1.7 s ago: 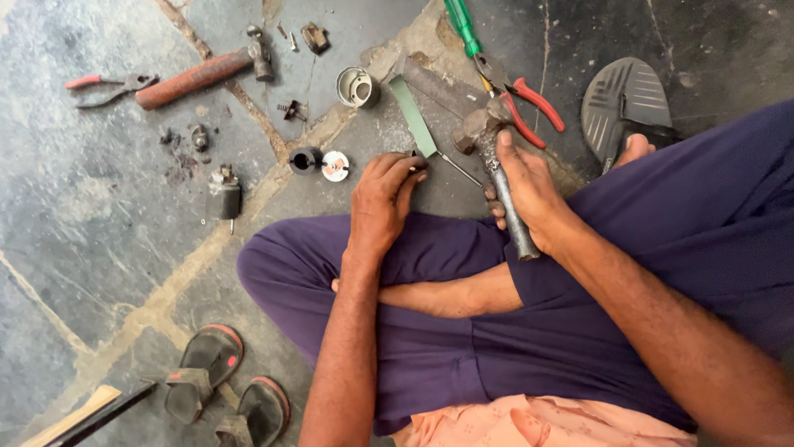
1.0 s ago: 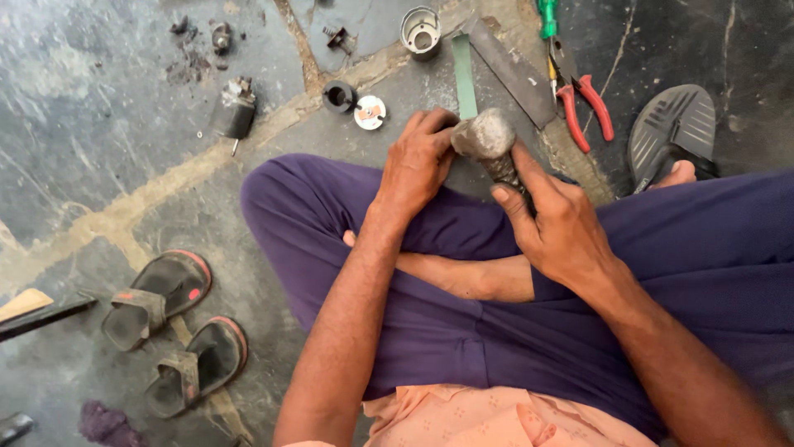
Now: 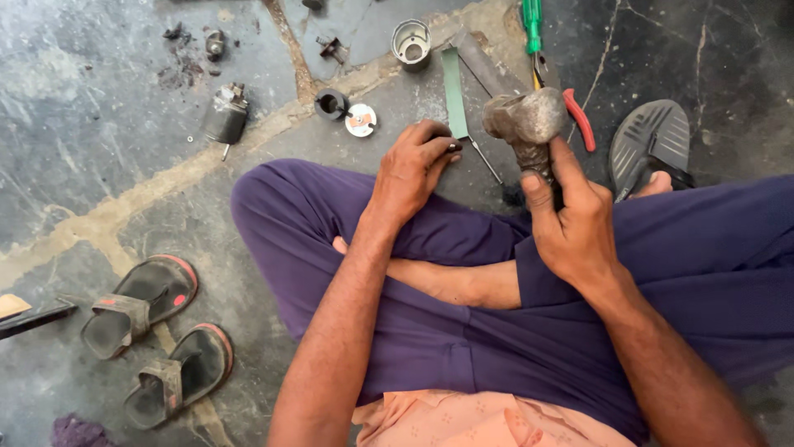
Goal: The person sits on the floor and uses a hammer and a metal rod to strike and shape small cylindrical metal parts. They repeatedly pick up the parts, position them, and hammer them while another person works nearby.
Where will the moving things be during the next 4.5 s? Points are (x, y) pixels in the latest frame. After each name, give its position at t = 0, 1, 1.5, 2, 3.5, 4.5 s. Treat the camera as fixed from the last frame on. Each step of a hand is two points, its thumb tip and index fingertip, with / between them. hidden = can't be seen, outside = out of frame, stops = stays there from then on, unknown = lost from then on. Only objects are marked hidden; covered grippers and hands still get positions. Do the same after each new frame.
metal-handled hammer: (531, 147) (514, 155) (530, 163) (500, 160) (508, 159) (487, 173)
right hand: (526, 175)/(550, 132) (511, 183)/(531, 135) (523, 197)/(547, 147) (500, 188)/(517, 139) (506, 186)/(522, 141) (491, 201)/(506, 154)

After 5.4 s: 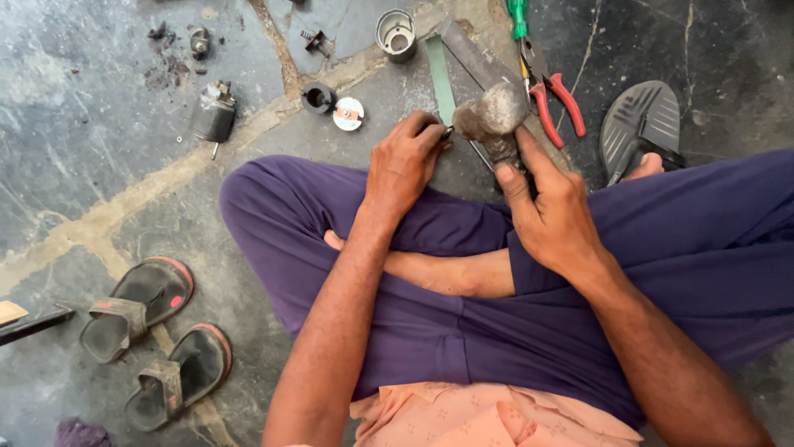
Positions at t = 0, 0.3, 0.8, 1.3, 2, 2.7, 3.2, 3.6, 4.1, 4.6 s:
metal-handled hammer: (500, 142) (481, 148) (481, 143) (506, 135) (508, 155) (504, 142) (485, 161) (482, 164) (477, 164) (499, 146)
small cylindrical metal part: (447, 130) (446, 132) (446, 134) (445, 136) (447, 131) (443, 140) hidden hidden hidden (437, 143)
right hand: (501, 167)/(515, 123) (487, 174)/(500, 130) (490, 170)/(508, 123) (507, 162)/(524, 116) (497, 181)/(517, 137) (507, 170)/(524, 124) (488, 190)/(502, 134) (484, 192)/(497, 136) (482, 189)/(500, 141) (502, 174)/(516, 126)

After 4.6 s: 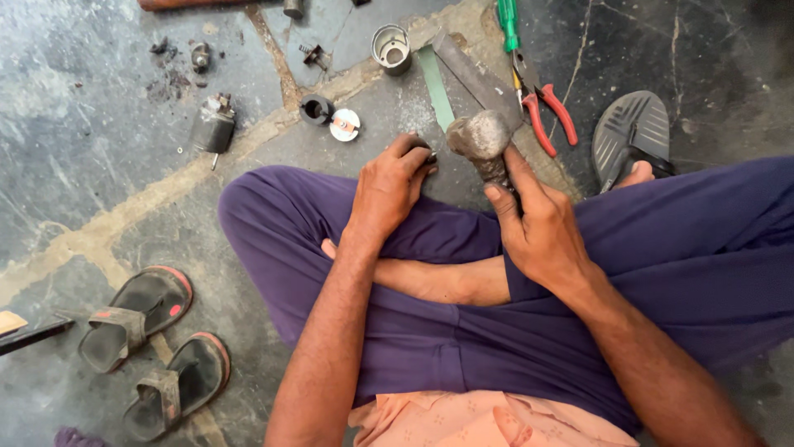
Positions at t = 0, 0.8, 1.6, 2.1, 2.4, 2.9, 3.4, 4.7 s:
metal-handled hammer: (489, 160) (506, 166) (497, 153) (486, 164) (485, 167) (478, 175) (472, 177) (480, 171)
right hand: (492, 188)/(505, 141) (499, 196)/(512, 155) (500, 179)/(514, 132) (491, 190)/(503, 144) (489, 192)/(502, 147) (482, 198)/(495, 153) (478, 203)/(487, 160) (485, 197)/(497, 152)

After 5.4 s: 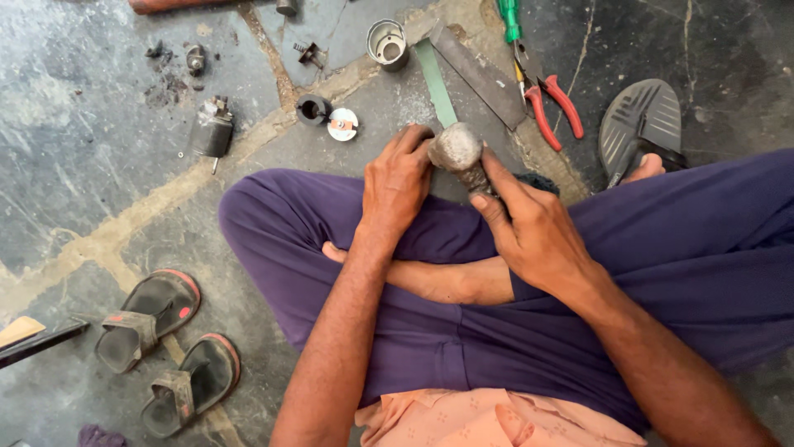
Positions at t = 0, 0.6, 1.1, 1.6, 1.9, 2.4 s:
metal-handled hammer: (471, 173) (485, 157) (478, 165) (476, 173) (469, 176) (494, 162)
right hand: (476, 197)/(486, 149) (490, 190)/(506, 143) (480, 192)/(492, 140) (481, 200)/(490, 145) (473, 205)/(481, 149) (495, 199)/(511, 147)

